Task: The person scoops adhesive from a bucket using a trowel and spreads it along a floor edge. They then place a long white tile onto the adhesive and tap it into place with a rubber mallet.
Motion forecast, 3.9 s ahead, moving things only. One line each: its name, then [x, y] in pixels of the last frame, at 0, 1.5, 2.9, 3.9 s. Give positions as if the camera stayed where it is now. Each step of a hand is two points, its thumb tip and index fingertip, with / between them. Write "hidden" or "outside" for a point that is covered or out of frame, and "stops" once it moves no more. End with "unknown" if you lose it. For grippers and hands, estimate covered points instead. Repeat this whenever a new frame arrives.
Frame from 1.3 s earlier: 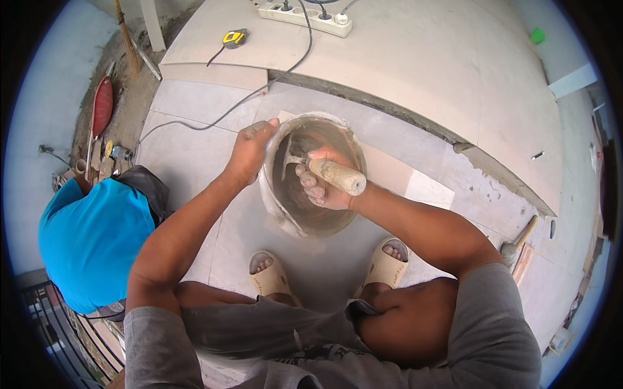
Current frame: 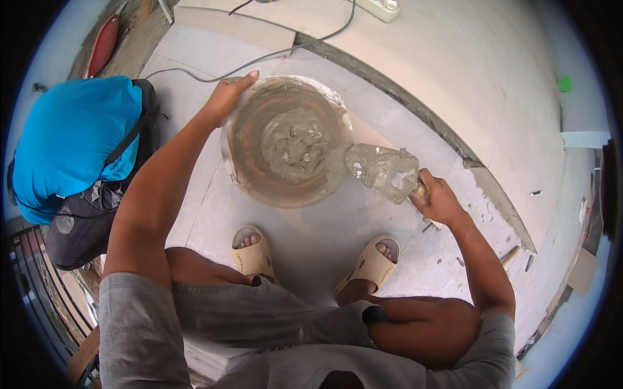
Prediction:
metal trowel with wooden handle: [394, 178] [413, 172] [369, 147] [450, 179]
white adhesive bucket: [287, 142] [292, 144] [340, 151] [328, 149]
left hand: [258, 73]/[254, 89] [260, 77]/[261, 94] [321, 84]/[303, 99] [297, 73]/[294, 89]
right hand: [411, 197]/[414, 183] [427, 192]/[429, 184] [375, 174]/[385, 171] [450, 202]/[457, 201]

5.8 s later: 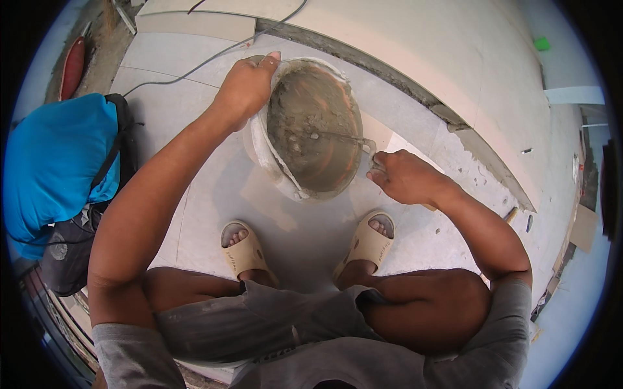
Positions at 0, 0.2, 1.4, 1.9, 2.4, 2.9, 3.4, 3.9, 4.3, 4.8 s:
metal trowel with wooden handle: [358, 143] [344, 128] [409, 123] [430, 105] [447, 113] [356, 145] [333, 139] [315, 118] [315, 122] [388, 114]
white adhesive bucket: [307, 129] [309, 131] [287, 128] [289, 129] [293, 128] [299, 133] [300, 132] [301, 132] [304, 131] [276, 136]
left hand: [275, 55]/[263, 74] [278, 59]/[264, 78] [236, 61]/[240, 78] [247, 56]/[242, 74] [251, 52]/[243, 71] [268, 55]/[260, 73] [265, 57]/[257, 73] [267, 58]/[255, 75] [271, 59]/[264, 76] [232, 68]/[237, 86]
right hand: [373, 173]/[382, 168] [365, 162]/[370, 155] [412, 151]/[421, 143] [435, 130]/[444, 129] [452, 137]/[461, 138] [387, 173]/[388, 163] [371, 154]/[367, 147] [343, 144]/[346, 130] [341, 146]/[341, 124] [397, 146]/[404, 131]

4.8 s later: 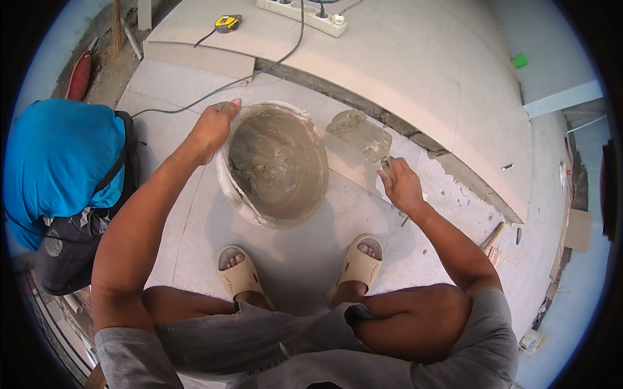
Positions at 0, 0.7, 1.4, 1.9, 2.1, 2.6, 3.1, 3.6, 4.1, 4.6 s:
metal trowel with wooden handle: [372, 145] [389, 116] [295, 184] [267, 159] [266, 149] [289, 151] [354, 114] [367, 105] [378, 117] [407, 130]
white adhesive bucket: [273, 164] [260, 165] [262, 166] [262, 166] [264, 165] [267, 159] stops
left hand: [237, 100]/[239, 118] [242, 95]/[233, 112] [250, 96]/[235, 109] [244, 95]/[232, 110] [241, 95]/[236, 112] [239, 90]/[232, 106] [234, 89]/[232, 106] [238, 91]/[230, 106] [241, 88]/[232, 103] [241, 88]/[235, 103]
right hand: [381, 174]/[387, 160] [397, 135]/[408, 143] [320, 206]/[322, 199] [302, 181]/[297, 170] [297, 170]/[291, 155] [309, 175]/[309, 154] [359, 139]/[368, 137] [374, 126]/[385, 127] [378, 146]/[386, 135] [408, 150]/[417, 149]

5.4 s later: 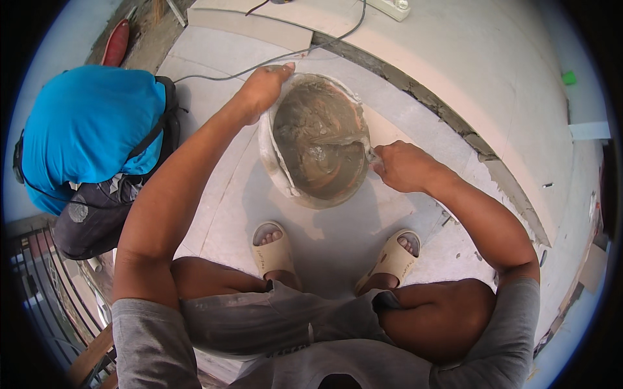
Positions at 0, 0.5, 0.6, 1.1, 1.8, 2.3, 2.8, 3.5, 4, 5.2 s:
metal trowel with wooden handle: [355, 140] [330, 127] [327, 127] [330, 143] [403, 102] [401, 109] [365, 87] [367, 89] [366, 75] [342, 145]
white adhesive bucket: [315, 141] [320, 142] [321, 143] [323, 138] [273, 144] [273, 144] [273, 144] [273, 144] [273, 144] [309, 148]
dark gray power cable: [282, 56] [282, 56] [282, 56] [282, 56] [272, 59] [306, 22] [301, 54] [274, 24] [271, 61] [284, 53]
left hand: [292, 65]/[287, 80] [306, 66]/[291, 79] [309, 65]/[296, 78] [299, 63]/[293, 80] [256, 70]/[246, 76] [315, 43]/[305, 28] [295, 52]/[287, 42] [265, 38]/[258, 40] [264, 54]/[257, 46] [283, 76]/[285, 90]
right hand: [378, 166]/[385, 163] [354, 148]/[356, 135] [354, 145]/[354, 129] [353, 164]/[353, 143] [410, 134]/[416, 121] [407, 137]/[413, 125] [374, 114]/[380, 108] [376, 116]/[379, 110] [362, 87]/[373, 95] [387, 160]/[384, 148]

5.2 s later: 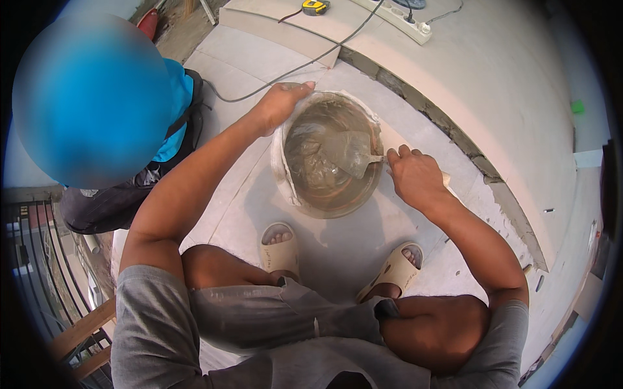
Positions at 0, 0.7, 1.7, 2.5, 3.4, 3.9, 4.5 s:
metal trowel with wooden handle: [358, 156] [327, 156] [411, 109] [443, 116] [365, 148] [362, 154] [343, 154]
white adhesive bucket: [328, 155] [326, 156] [331, 146] [330, 142] [336, 151] [341, 145] [338, 145]
left hand: [311, 84]/[310, 98] [307, 86]/[308, 101] [303, 82]/[308, 99] [305, 74]/[307, 90] [333, 80]/[327, 98] [343, 77]/[333, 95] [340, 77]/[333, 92]
right hand: [399, 173]/[397, 162] [348, 172]/[350, 160] [406, 124]/[412, 133] [440, 144]/[447, 145] [368, 172]/[378, 173] [394, 166]/[391, 156] [371, 160]/[371, 161]

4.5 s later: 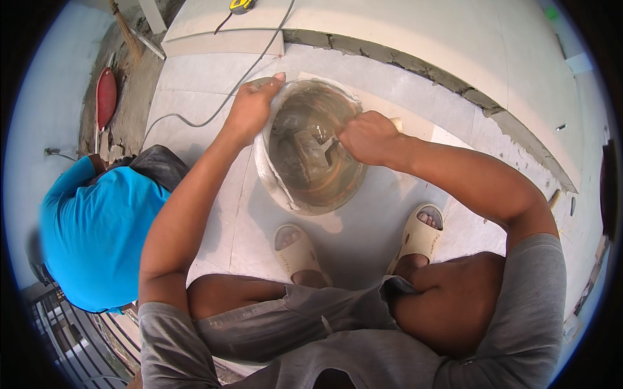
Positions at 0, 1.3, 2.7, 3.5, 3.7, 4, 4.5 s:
metal trowel with wooden handle: [323, 148] [454, 132] [458, 86] [344, 162] [333, 165] [319, 164] [421, 127]
white adhesive bucket: [311, 147] [317, 140] [323, 137] [318, 148] [318, 149] [317, 146] [317, 139]
left hand: [282, 77]/[284, 91] [281, 67]/[285, 78] [298, 63]/[289, 74] [302, 73]/[291, 85] [300, 71]/[295, 87] [286, 71]/[289, 87] [272, 69]/[274, 85]
right hand: [354, 143]/[354, 143] [461, 160]/[464, 150] [469, 100]/[474, 106] [383, 152]/[377, 143] [364, 155]/[360, 150] [350, 172]/[350, 160] [432, 160]/[434, 143]

